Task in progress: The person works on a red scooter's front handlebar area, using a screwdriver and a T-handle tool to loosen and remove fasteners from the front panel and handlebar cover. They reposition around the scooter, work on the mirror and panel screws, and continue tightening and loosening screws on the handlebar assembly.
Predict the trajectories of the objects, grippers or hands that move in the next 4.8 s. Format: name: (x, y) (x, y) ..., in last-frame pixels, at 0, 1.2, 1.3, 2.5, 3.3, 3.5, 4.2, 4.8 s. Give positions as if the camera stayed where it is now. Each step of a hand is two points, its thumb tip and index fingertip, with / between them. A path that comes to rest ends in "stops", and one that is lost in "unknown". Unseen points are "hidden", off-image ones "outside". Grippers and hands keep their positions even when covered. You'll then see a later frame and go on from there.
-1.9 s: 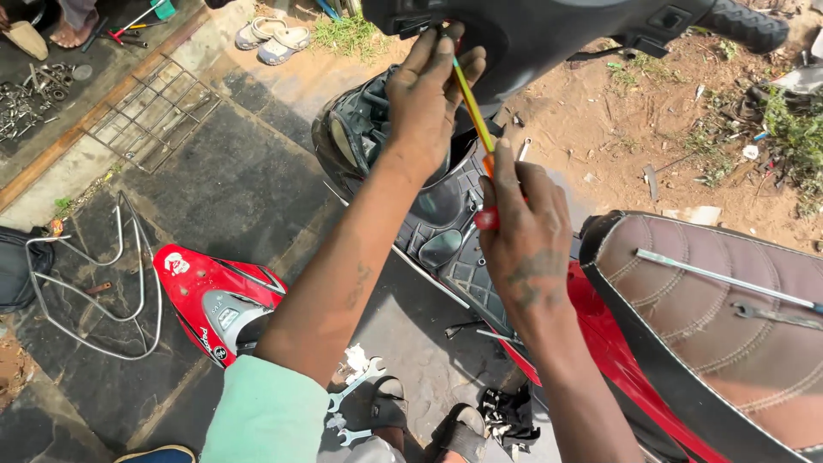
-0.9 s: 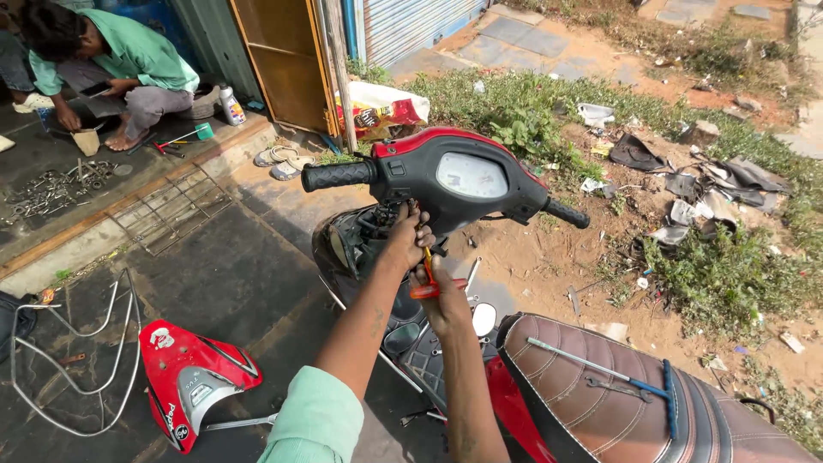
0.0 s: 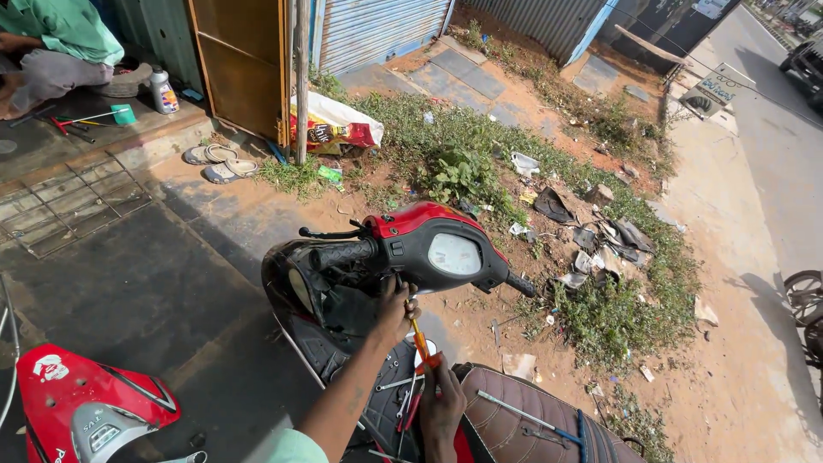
orange T-handle screwdriver with yellow shaft: (422, 345) (413, 345) (416, 341) (415, 352) stops
right hand: (430, 368)/(442, 353) (421, 372)/(412, 378) (422, 372)/(410, 378) (428, 381)/(444, 377) (427, 385)/(417, 390) (423, 386)/(433, 384) (429, 382)/(410, 390) (427, 387)/(420, 390)

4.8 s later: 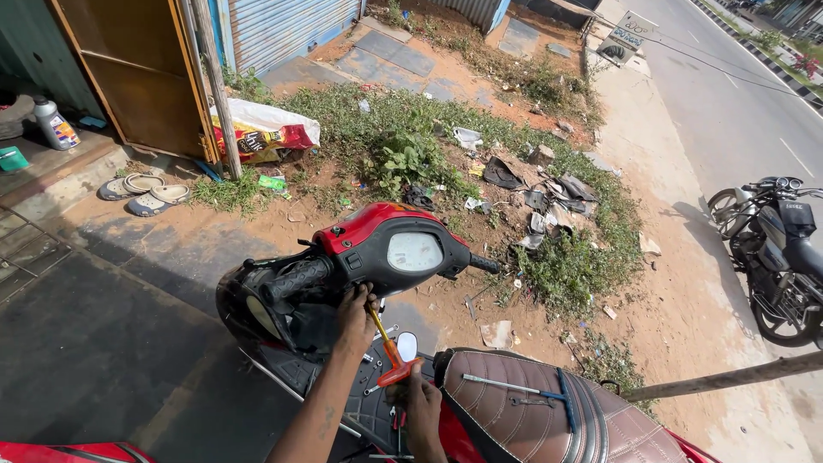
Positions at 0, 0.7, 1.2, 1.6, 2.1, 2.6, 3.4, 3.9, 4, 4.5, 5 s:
orange T-handle screwdriver with yellow shaft: (390, 347) (390, 343) (392, 347) (392, 348) (393, 351) (394, 351) (389, 357) (390, 356) (389, 355) (392, 361) (404, 456)
left hand: (366, 285)/(366, 280) (367, 283)/(368, 280) (368, 284)/(368, 282) (371, 285)/(372, 283) (371, 287)/(371, 285) (371, 285)/(370, 284) (369, 292)/(367, 286) (370, 293)/(369, 288) (370, 292)/(369, 286) (370, 302)/(369, 294) (384, 391)/(372, 375)
right hand: (408, 373)/(402, 378) (401, 372)/(407, 369) (414, 366)/(393, 390) (401, 376)/(415, 374) (388, 390)/(410, 365) (393, 394)/(430, 366) (412, 381)/(412, 382) (390, 394)/(411, 370) (392, 392)/(413, 368) (424, 378)/(399, 385) outside

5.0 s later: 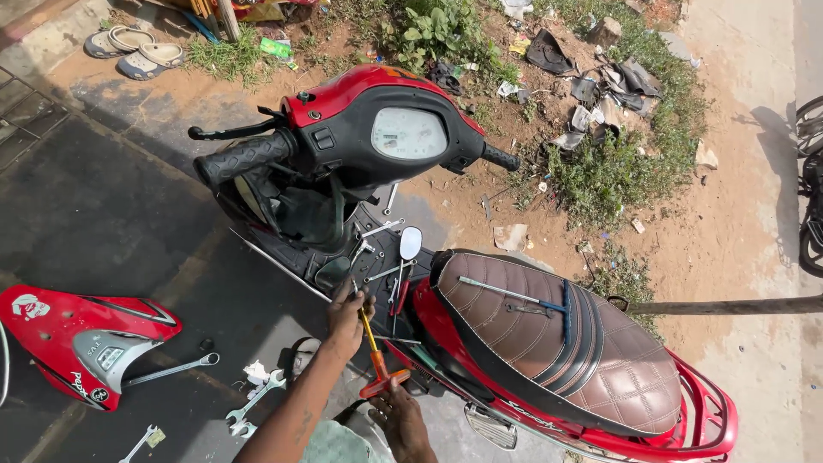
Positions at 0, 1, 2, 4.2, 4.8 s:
orange T-handle screwdriver with yellow shaft: (375, 356) (399, 318) (391, 337) (480, 305) (491, 258)
small dark screw: hidden hidden hidden (413, 313) (414, 184)
left hand: (362, 293)/(353, 275) (400, 247)/(402, 244) (413, 233)/(414, 235) (416, 315)/(416, 308) (417, 186)/(415, 177)
right hand: (398, 377)/(384, 379) (400, 323)/(396, 320) (394, 342)/(388, 342) (491, 310)/(480, 309) (496, 264)/(499, 258)

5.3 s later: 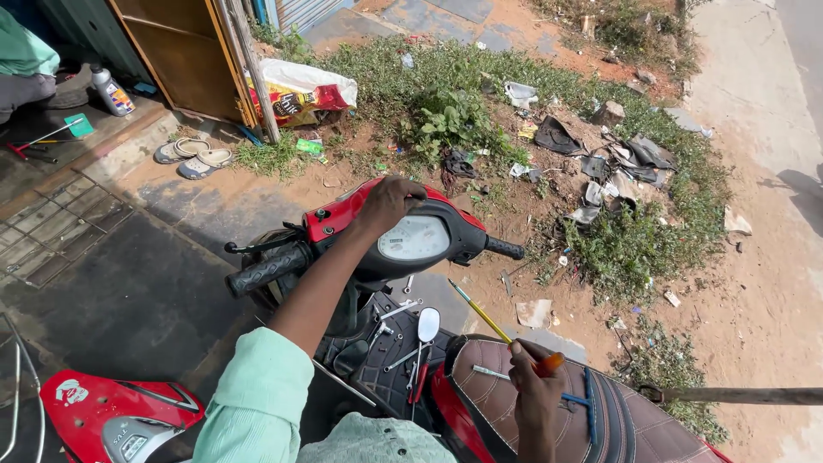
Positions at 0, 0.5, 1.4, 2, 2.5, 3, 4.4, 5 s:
orange T-handle screwdriver with yellow shaft: (507, 340) (531, 337) (490, 208) (488, 209) (472, 181) (495, 197) (471, 195) (473, 197)
right hand: (516, 349)/(517, 342) (543, 345)/(540, 343) (508, 224)/(506, 207) (514, 226)/(504, 211) (498, 182)/(477, 184) (519, 209)/(504, 197) (495, 204)/(479, 199) (498, 203)/(481, 197)

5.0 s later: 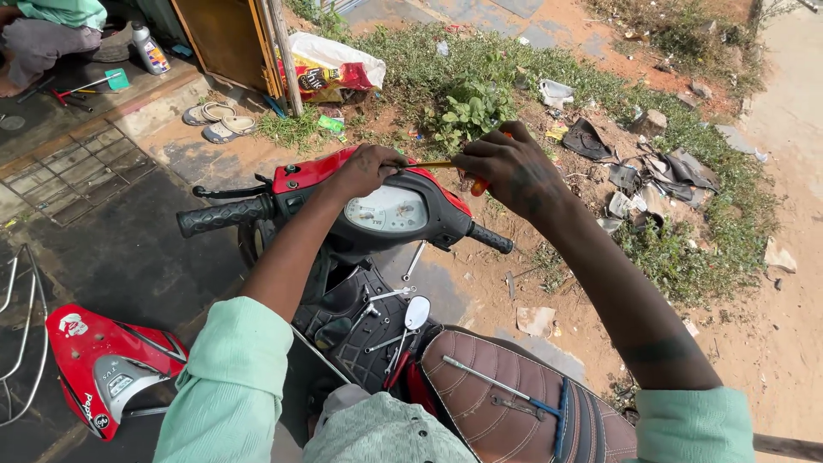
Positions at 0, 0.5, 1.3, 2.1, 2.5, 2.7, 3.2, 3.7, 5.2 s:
orange T-handle screwdriver with yellow shaft: (453, 165) (452, 165) (451, 157) (461, 159) (458, 165) (460, 168) (464, 176) (465, 175) (461, 184)
left hand: (394, 170)/(405, 162) (394, 172)/(407, 163) (396, 170)/(410, 161) (440, 176)/(462, 174) (437, 165)/(451, 164) (435, 167)/(449, 163) (441, 169)/(453, 167) (435, 170)/(447, 167) (433, 171)/(445, 168)
right hand: (469, 170)/(452, 161) (472, 168)/(451, 161) (458, 168)/(466, 154) (467, 133)/(487, 127) (498, 153)/(477, 120) (496, 177)/(478, 153) (468, 174)/(476, 154) (485, 175)/(501, 171) (496, 177)/(507, 163)

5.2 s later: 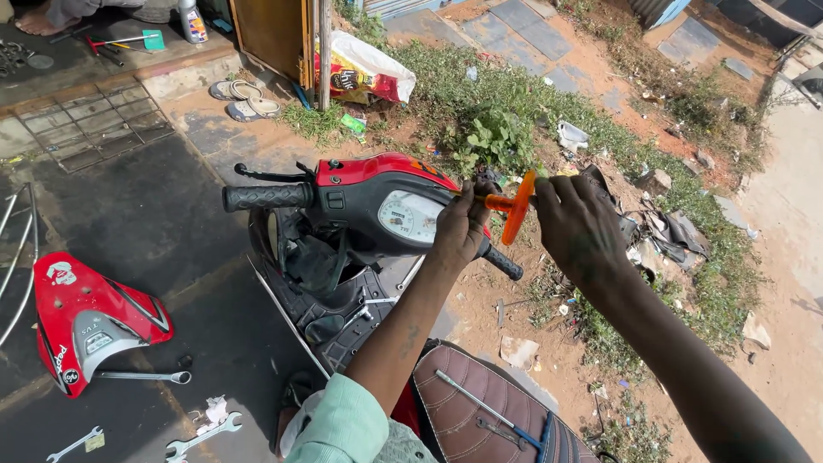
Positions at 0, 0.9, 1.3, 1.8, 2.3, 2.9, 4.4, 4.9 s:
orange T-handle screwdriver with yellow shaft: (492, 202) (485, 192) (488, 193) (493, 178) (493, 180) (488, 182) (487, 182) (497, 175)
left hand: (466, 184)/(477, 184) (462, 186)/(470, 184) (463, 181)/(473, 183) (418, 233)/(404, 195) (407, 241)/(403, 190) (428, 259)/(449, 212) (355, 182)/(372, 178) (381, 233)/(383, 242)
right hand: (533, 201)/(544, 190) (516, 186)/(516, 169) (512, 177)/(531, 189) (518, 168)/(522, 168) (517, 164)/(523, 163) (512, 168)/(518, 163) (511, 172)/(517, 170) (516, 167)/(525, 154)

